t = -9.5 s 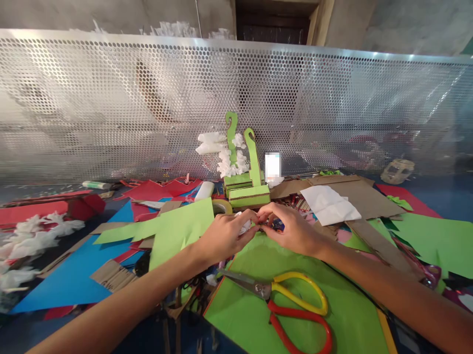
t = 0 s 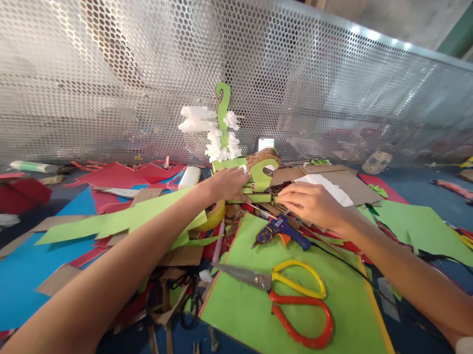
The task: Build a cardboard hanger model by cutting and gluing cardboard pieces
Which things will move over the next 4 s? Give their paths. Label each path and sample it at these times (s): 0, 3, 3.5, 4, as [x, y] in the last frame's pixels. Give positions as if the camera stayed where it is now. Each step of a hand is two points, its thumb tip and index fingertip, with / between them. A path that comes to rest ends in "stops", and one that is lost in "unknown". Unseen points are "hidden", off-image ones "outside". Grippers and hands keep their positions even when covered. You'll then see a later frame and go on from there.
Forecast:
right hand: [283, 203]/[277, 206] [267, 186]/[271, 180] [266, 191]/[269, 181] [266, 187]/[268, 179]

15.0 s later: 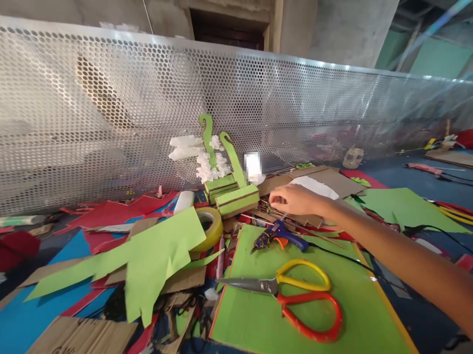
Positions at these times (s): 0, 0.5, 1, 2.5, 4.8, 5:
green cardboard hook model with box base: [237, 194] [236, 195] [242, 193] [245, 174] [241, 196] [241, 197]
cut light green paper sheet: [152, 254] [152, 254] [152, 254] [152, 254] hidden [133, 273]
right hand: [273, 204]/[273, 206] [245, 193]/[244, 185] [253, 208]/[249, 190] [265, 185]/[262, 157] [253, 204]/[248, 184] [254, 197]/[248, 180]

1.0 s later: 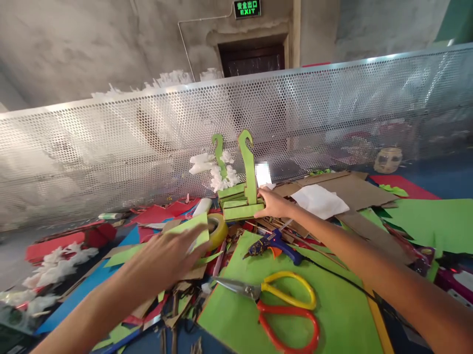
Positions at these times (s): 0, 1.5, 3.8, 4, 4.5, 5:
green cardboard hook model with box base: [245, 202] [244, 184] [248, 203] stops
cut light green paper sheet: [174, 236] [174, 236] hidden [158, 259] [147, 272] [147, 272]
brown cardboard piece with cutout: hidden hidden hidden hidden [155, 234] [173, 202]
right hand: [255, 216]/[253, 199] [257, 196]/[256, 169] [255, 211]/[253, 193] [255, 206]/[252, 189] [257, 206]/[253, 189] [251, 202]/[251, 192]

